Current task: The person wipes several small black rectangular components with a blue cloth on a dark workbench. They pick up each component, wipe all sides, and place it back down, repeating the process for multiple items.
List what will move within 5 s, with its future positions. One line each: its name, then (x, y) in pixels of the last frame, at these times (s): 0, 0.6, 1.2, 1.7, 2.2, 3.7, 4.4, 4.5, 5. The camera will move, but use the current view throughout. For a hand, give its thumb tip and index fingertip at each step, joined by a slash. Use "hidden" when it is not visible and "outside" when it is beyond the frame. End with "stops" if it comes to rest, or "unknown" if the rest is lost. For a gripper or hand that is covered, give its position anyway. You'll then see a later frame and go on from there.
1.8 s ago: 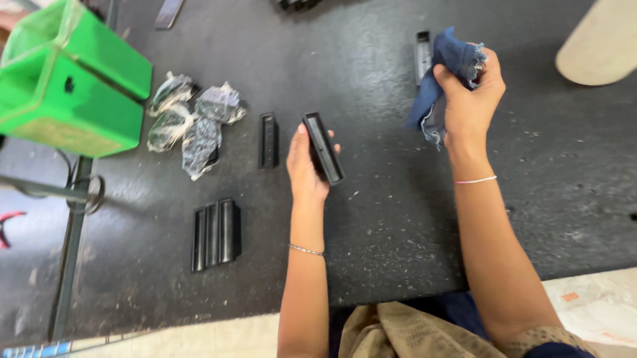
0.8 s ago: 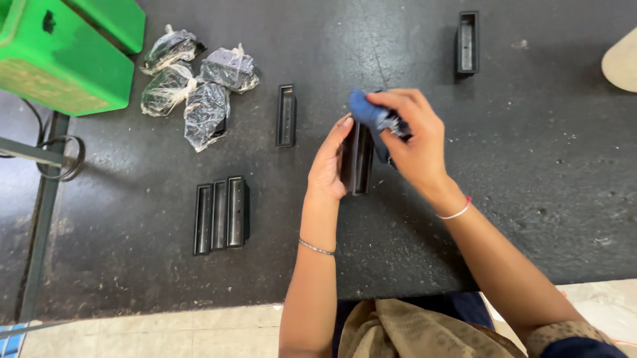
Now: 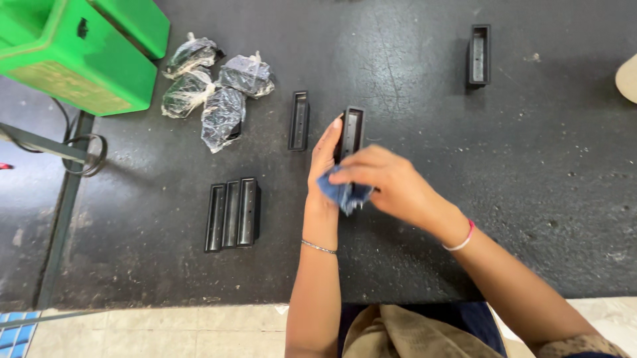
black rectangular plastic component: (351, 144) (358, 161) (324, 138) (360, 146) (358, 157) (349, 145) (355, 147) (361, 150) (382, 153)
frayed blue cloth: (345, 189) (381, 133) (398, 142) (399, 128) (380, 134) (388, 140) (398, 131) (402, 129) (405, 129)
left hand: (335, 126)/(348, 118) (348, 123)/(366, 126) (294, 119)/(326, 109) (350, 126)/(364, 113) (351, 126)/(371, 100) (316, 118)/(334, 94) (337, 120)/(359, 112) (349, 126)/(360, 113) (381, 137)/(375, 116)
right hand: (366, 190)/(334, 178) (404, 141)/(377, 111) (393, 138)/(382, 117) (394, 123)/(398, 98) (386, 143)/(384, 115) (382, 132)/(384, 115) (389, 123)/(394, 103) (393, 118)/(399, 99) (400, 123)/(405, 100)

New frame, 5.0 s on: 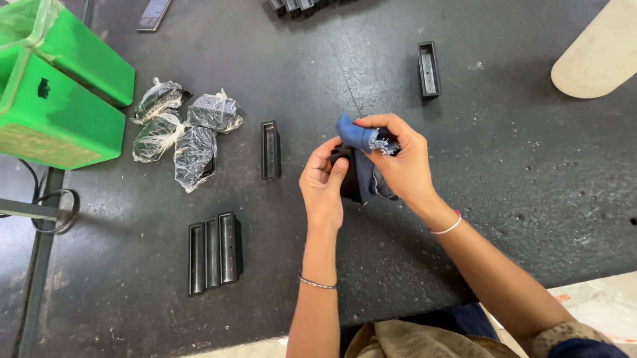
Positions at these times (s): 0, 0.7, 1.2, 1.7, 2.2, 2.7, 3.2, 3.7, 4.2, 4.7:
black rectangular plastic component: (350, 173) (352, 175) (352, 176) (356, 175) (342, 176) (334, 171) (334, 169) (347, 176) (349, 176) (301, 166)
frayed blue cloth: (366, 149) (364, 149) (364, 152) (376, 143) (386, 135) (382, 136) (381, 137) (382, 137) (382, 137) (365, 155)
left hand: (347, 158)/(339, 139) (345, 158)/(337, 142) (344, 158)/(339, 143) (337, 157)/(341, 141) (323, 154)/(336, 143) (314, 153)/(335, 146) (312, 155)/(329, 153) (327, 154)/(335, 140) (329, 155)/(337, 142) (270, 161)/(273, 142)
right hand: (361, 144)/(361, 123) (369, 151)/(360, 125) (368, 151)/(358, 127) (372, 139)/(373, 116) (376, 128)/(381, 108) (374, 129)/(377, 110) (374, 129)/(377, 110) (374, 130)/(377, 110) (374, 130)/(377, 110) (355, 151)/(355, 131)

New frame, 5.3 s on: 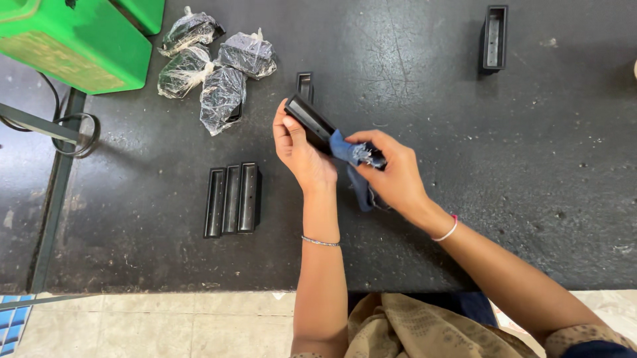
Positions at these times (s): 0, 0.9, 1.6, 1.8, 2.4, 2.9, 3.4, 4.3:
black rectangular plastic component: (317, 127) (328, 128) (331, 124) (325, 128) (348, 132) (349, 138) (346, 139) (322, 122)
frayed blue cloth: (357, 162) (394, 132) (400, 125) (399, 127) (421, 111) (340, 114) (350, 119) (390, 159)
left hand: (286, 118)/(289, 104) (293, 117)/(301, 104) (301, 112)/(319, 106) (299, 111)/(322, 96) (306, 110)/(334, 97) (321, 112)/(336, 91) (318, 110)/(337, 86) (275, 115)/(293, 88)
right hand: (357, 163)/(354, 138) (385, 127)/(392, 105) (392, 117)/(399, 98) (390, 116)/(397, 99) (413, 99)/(422, 82) (350, 121)/(339, 91) (360, 134)/(347, 98) (397, 170)/(384, 140)

